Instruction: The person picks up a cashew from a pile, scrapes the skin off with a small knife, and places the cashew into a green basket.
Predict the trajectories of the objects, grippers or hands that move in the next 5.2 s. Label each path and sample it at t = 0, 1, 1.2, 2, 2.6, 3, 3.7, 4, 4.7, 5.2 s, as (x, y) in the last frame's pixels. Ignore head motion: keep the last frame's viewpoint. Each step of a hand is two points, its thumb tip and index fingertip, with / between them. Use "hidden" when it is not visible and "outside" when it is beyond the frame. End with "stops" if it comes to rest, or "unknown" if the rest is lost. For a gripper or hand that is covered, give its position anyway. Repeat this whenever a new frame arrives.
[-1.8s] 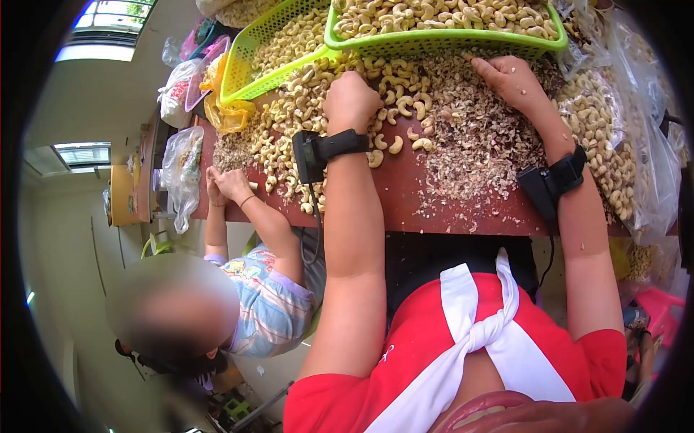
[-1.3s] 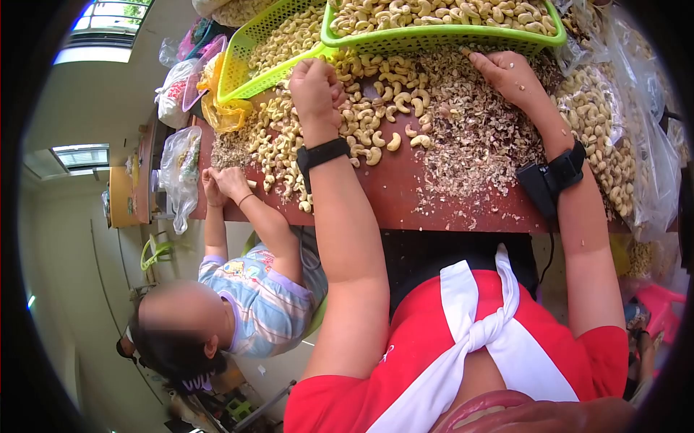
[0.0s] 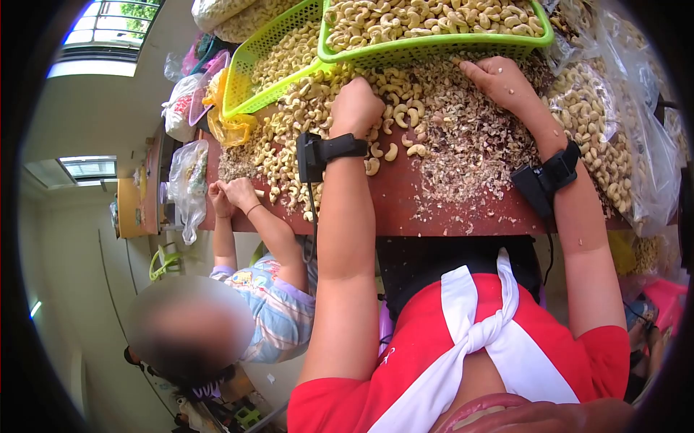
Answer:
handful of cashews: hidden (347, 85) (321, 91) (348, 93) (361, 88) (413, 92) outside hidden hidden hidden
left hand: (371, 101)/(363, 93) (349, 69)/(352, 75) (309, 66)/(323, 66) (355, 97)/(353, 97) (355, 68)/(369, 69) (399, 69)/(415, 60) outside unknown
right hand: (461, 64)/(484, 85) (461, 65)/(484, 87) (461, 65)/(488, 86) (462, 65)/(486, 86) (462, 64)/(485, 86) (464, 61)/(485, 88) (475, 62)/(483, 82) (469, 61)/(484, 86) (444, 77)/(452, 99) (451, 69)/(460, 83)

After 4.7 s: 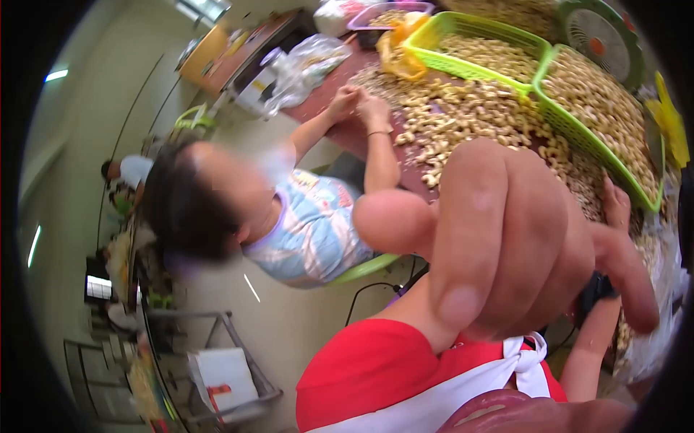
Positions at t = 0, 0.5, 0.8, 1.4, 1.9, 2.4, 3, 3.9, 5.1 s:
small knife: hidden hidden hidden (604, 174) (602, 174) (605, 174) (607, 168) (623, 181) (585, 178)
cashew with dark skin: hidden hidden hidden hidden hidden (558, 130) (566, 143) hidden (578, 166)
left hand: (438, 244)/(442, 347) (357, 301)/(380, 369) (378, 293)/(405, 354) (486, 101)/(527, 118) (530, 150)/(526, 144) (554, 127)/(558, 129) (562, 147)/(562, 137) (595, 196)/(598, 191) (573, 169)/(571, 159)
right hand: (601, 179)/(591, 194) (608, 178)/(602, 190) (608, 178)/(602, 199) (606, 179)/(603, 201) (604, 179)/(602, 201) (606, 178)/(601, 202) (610, 174)/(603, 195) (626, 188)/(616, 214) (590, 185)/(582, 209)

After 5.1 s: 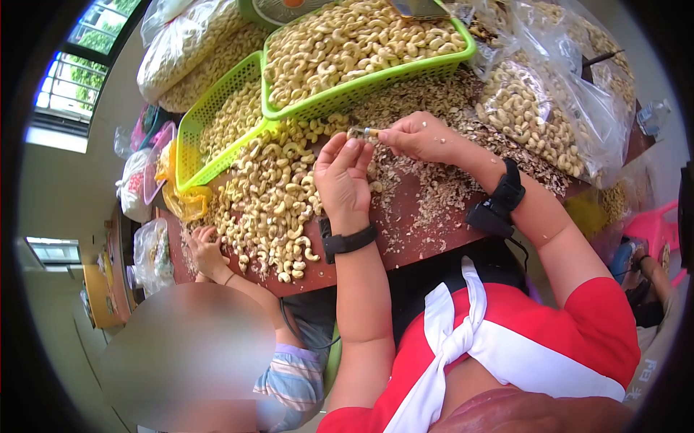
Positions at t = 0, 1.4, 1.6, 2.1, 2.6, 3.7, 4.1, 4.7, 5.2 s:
small knife: (371, 133) (390, 111) (391, 109) (384, 115) (367, 119) (351, 149) stops
pale cashew: hidden hidden hidden hidden (330, 168) (330, 150) stops
left hand: (352, 143)/(344, 136) (359, 181)/(352, 176) (335, 181)/(329, 176) (369, 188)/(365, 182) (320, 166)/(326, 154) (333, 157)/(325, 144) (336, 158)/(326, 142) (337, 164)/(326, 142) (337, 164)/(318, 136)
right hand: (381, 133)/(400, 156) (400, 115)/(414, 136) (399, 113)/(416, 135) (393, 118)/(409, 137) (376, 123)/(391, 145) (360, 153)/(375, 167) (362, 158)/(376, 167) (364, 154)/(382, 167) (364, 157)/(385, 173)

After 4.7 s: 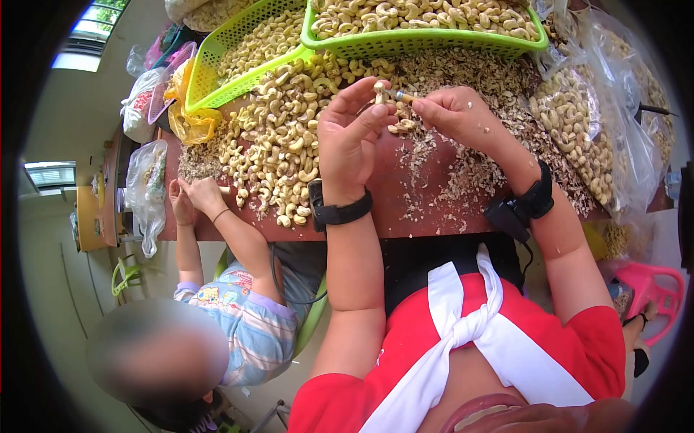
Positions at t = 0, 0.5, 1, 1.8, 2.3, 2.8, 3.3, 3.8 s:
pale cashew: (380, 92) (380, 89) (387, 93) (386, 95) (385, 102) (388, 97) (392, 100) (388, 103)
left hand: (383, 109)/(375, 82) (383, 109)/(367, 73) (387, 107)/(376, 74) (389, 112)/(381, 80) (388, 112)/(383, 91) (392, 111)/(387, 83) (389, 110)/(389, 97) (390, 111)/(387, 91)
right hand: (415, 106)/(427, 127) (413, 110)/(429, 134) (417, 105)/(433, 128) (413, 111)/(437, 134) (412, 110)/(440, 132) (416, 111)/(442, 137) (422, 103)/(445, 130) (417, 111)/(444, 136)

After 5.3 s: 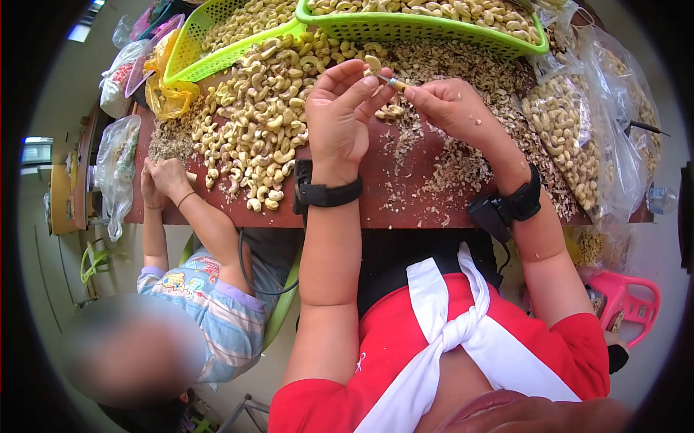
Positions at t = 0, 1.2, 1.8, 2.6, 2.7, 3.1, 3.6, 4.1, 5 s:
small knife: (395, 83) (406, 74) (394, 82) (403, 74) (407, 71) (403, 76) (407, 74) (419, 63) (424, 61)
pale cashew: (372, 66) (378, 65) (379, 66) (376, 70) (381, 68) (380, 69) (385, 71) (409, 46) hidden
left hand: (374, 79)/(362, 66) (365, 73)/(373, 65) (365, 74)/(371, 66) (381, 81)/(368, 77) (386, 84)/(370, 76) (382, 82)/(371, 71) (384, 86)/(375, 72) (419, 67)/(401, 49) (360, 80)/(358, 76)
right hand: (407, 91)/(426, 120) (415, 82)/(432, 110) (407, 91)/(424, 115) (416, 81)/(432, 104) (420, 79)/(436, 103) (416, 84)/(428, 107) (421, 84)/(435, 109) (435, 72)/(449, 97) (437, 72)/(449, 93)

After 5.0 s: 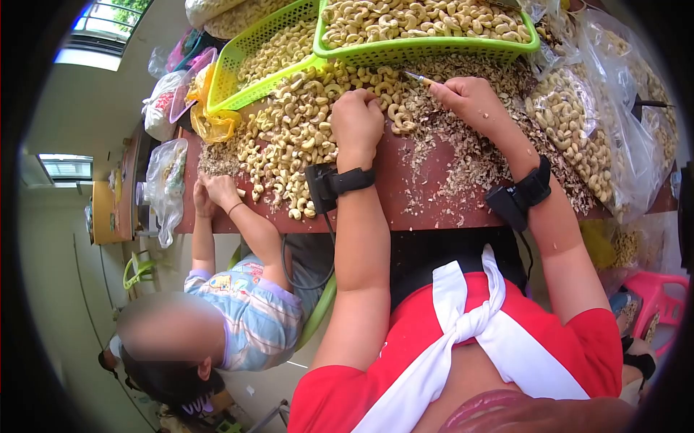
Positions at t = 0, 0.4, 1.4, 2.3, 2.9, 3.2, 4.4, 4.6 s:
small knife: (423, 79) (423, 77) (408, 93) (406, 106) stops
cashew with skin patches: hidden (376, 93) (393, 86) (390, 103) (387, 103) (388, 101) stops
left hand: (374, 102)/(373, 99) (366, 85)/(365, 83) (394, 96)/(391, 72) (393, 113)/(393, 91) (395, 114)/(395, 89) (396, 112)/(393, 89) (394, 112)/(391, 89) (393, 108)/(395, 94)
right hand: (433, 87)/(450, 104) (432, 84)/(451, 105) (418, 100)/(440, 122) (414, 111)/(436, 133) (413, 113)/(436, 133) (413, 110)/(440, 133) stops

